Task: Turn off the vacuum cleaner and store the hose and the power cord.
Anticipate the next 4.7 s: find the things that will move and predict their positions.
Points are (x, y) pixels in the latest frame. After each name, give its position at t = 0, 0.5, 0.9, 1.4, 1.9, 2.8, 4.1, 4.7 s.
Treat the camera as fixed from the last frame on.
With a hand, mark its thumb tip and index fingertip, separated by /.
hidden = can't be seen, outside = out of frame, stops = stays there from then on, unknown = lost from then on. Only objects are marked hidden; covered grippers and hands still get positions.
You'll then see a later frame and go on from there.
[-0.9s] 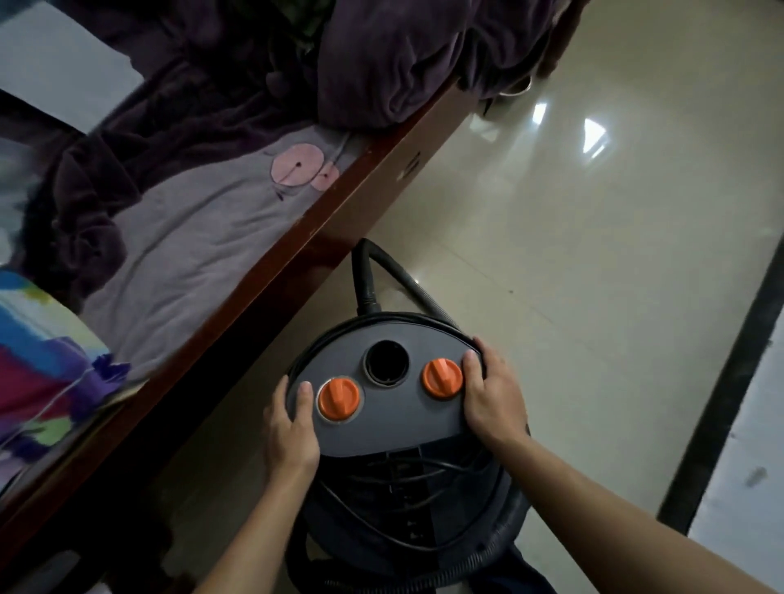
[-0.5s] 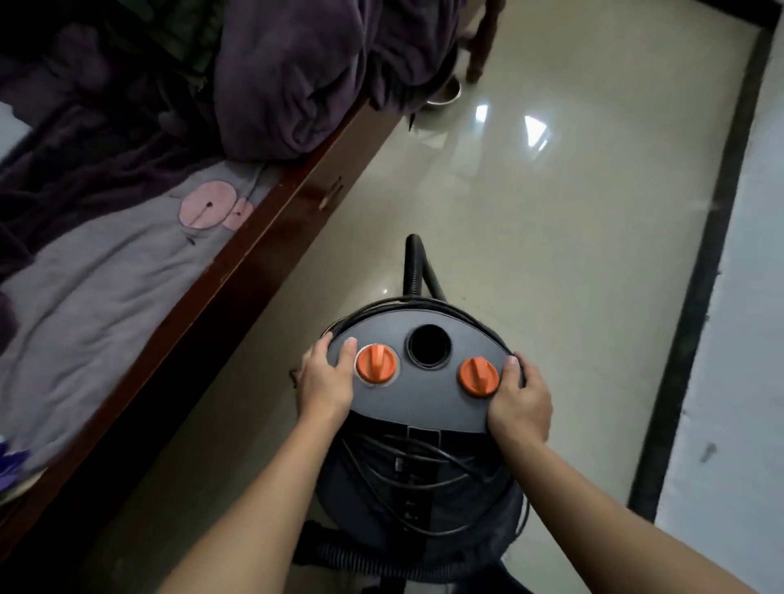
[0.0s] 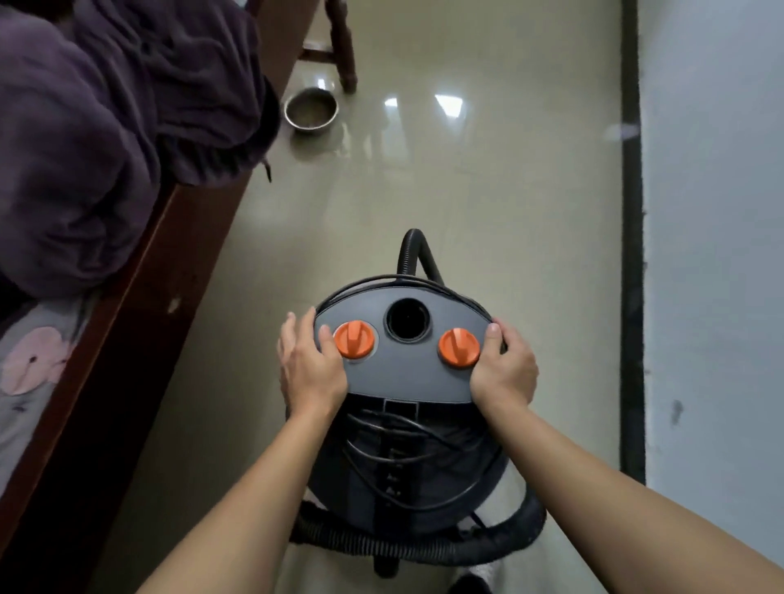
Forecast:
gray and black vacuum cleaner with orange knobs: (403, 407) (483, 276) (494, 190) (506, 65) outside outside outside outside
left hand: (320, 327)/(308, 310) (415, 210)/(403, 200) (439, 124)/(431, 117) (449, 15)/(438, 17) outside outside outside outside
right hand: (498, 325)/(496, 319) (557, 192)/(551, 201) (569, 150)/(584, 153) (561, 17)/(571, 23) outside outside outside outside

